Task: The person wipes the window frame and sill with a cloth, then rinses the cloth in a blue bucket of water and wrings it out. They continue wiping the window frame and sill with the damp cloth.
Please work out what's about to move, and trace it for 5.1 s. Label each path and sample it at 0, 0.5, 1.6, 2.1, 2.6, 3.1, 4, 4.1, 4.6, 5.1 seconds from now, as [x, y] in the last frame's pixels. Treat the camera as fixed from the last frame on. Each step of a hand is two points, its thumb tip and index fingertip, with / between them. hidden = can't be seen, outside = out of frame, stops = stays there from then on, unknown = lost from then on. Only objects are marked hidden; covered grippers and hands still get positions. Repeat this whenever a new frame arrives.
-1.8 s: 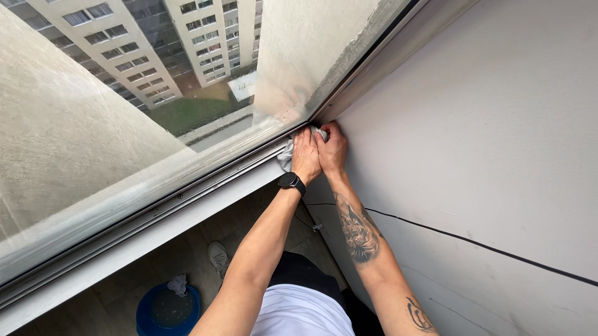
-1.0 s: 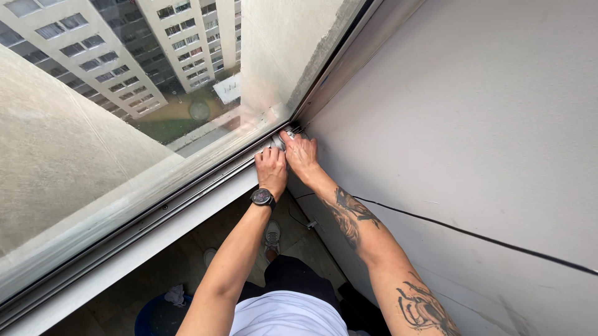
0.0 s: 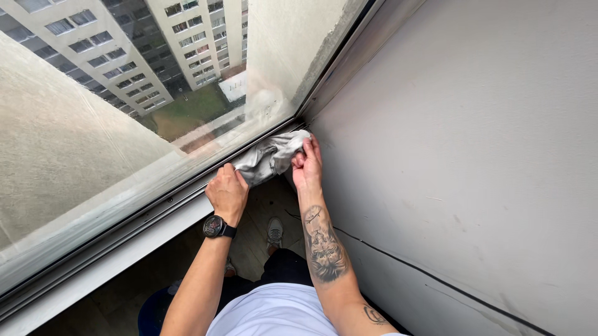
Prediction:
light gray cleaning cloth: [271, 156] [269, 157] [284, 147] [247, 169] [284, 150] [266, 165] [266, 163] [275, 161] [263, 168] [209, 196]
left hand: [236, 174]/[233, 175] [245, 168]/[243, 167] [266, 162]/[268, 158] [238, 189]/[239, 185] [264, 173]/[265, 171] [239, 199]/[242, 196] [268, 194]/[270, 196] [268, 194]/[270, 196] [267, 196]/[269, 196] [206, 227]/[209, 224]
right hand: [304, 140]/[309, 133] [289, 142]/[291, 132] [290, 141]/[296, 128] [238, 186]/[231, 174] [297, 138]/[297, 129] [291, 147]/[282, 140] [267, 160]/[263, 147] [283, 144]/[281, 132] [264, 160]/[261, 148] [196, 203]/[193, 192]

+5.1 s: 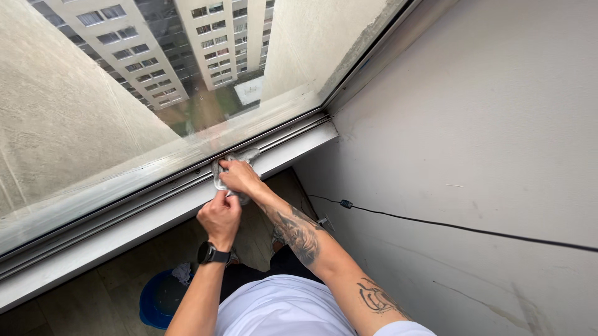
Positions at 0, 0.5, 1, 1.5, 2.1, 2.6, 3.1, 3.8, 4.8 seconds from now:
light gray cleaning cloth: [232, 172] [308, 139] [308, 141] [298, 143] [299, 143] [303, 137] [300, 136] [302, 133] [297, 134]
left hand: [227, 199]/[230, 197] [293, 163]/[292, 163] [289, 171]/[288, 172] [263, 169]/[267, 168] [270, 145]/[272, 143] [286, 143]/[286, 141] [284, 145]/[284, 141] [282, 147]/[284, 142] [282, 152]/[283, 144]
right hand: [219, 177]/[217, 168] [319, 131]/[312, 120] [321, 135]/[321, 124] [321, 134]/[325, 131] [323, 130]/[312, 112] [304, 136]/[301, 133] [297, 140]/[294, 137] [289, 139]/[285, 136] [287, 136]/[289, 136]

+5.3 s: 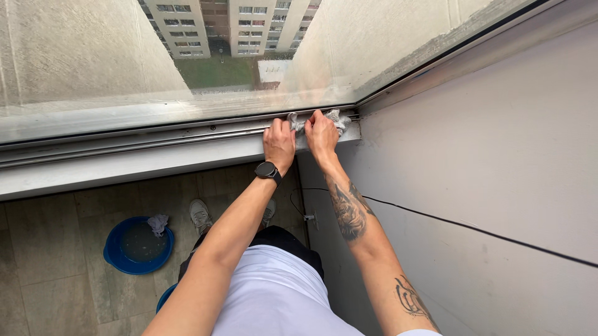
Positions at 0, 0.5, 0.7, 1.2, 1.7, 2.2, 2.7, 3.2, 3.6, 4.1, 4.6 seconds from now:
light gray cleaning cloth: [313, 123] [319, 128] [329, 126] [316, 129] [256, 138] [197, 142] [132, 153] [213, 144] [320, 128] [312, 127] [184, 138]
left hand: [293, 132]/[288, 126] [300, 130]/[304, 123] [320, 129]/[321, 126] [305, 134]/[305, 133] [246, 142]/[247, 137] [184, 148]/[188, 140] [119, 153]/[122, 147] [220, 144]/[220, 145] [325, 134]/[322, 132] [306, 134]/[303, 132] [185, 148]/[178, 147]
right hand: [308, 122]/[311, 124] [328, 123]/[344, 109] [330, 123]/[342, 113] [324, 124]/[327, 119] [263, 134]/[266, 129] [205, 138]/[206, 134] [140, 149]/[142, 143] [225, 140]/[227, 138] [326, 128]/[331, 125] [315, 125]/[322, 125] [188, 141]/[193, 140]

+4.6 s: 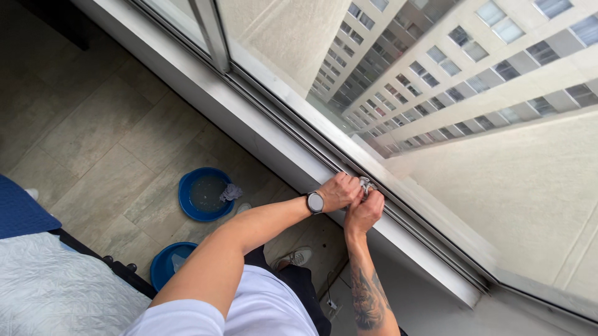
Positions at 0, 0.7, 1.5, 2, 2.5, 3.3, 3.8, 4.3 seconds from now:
light gray cleaning cloth: [363, 188] [247, 90] [266, 122] [360, 200] [449, 270] [472, 285] [474, 292] [354, 199]
left hand: [357, 195]/[355, 190] [241, 96]/[238, 97] [287, 128]/[288, 130] [376, 210]/[375, 211] [462, 285]/[463, 285] [483, 322]/[493, 330] [424, 279]/[434, 273] [289, 217]/[293, 210]
right hand: [362, 191]/[366, 194] [247, 99]/[252, 95] [292, 141]/[294, 138] [377, 216]/[381, 216] [466, 290]/[469, 286] [474, 316]/[493, 325] [452, 283]/[481, 287] [334, 211]/[343, 192]

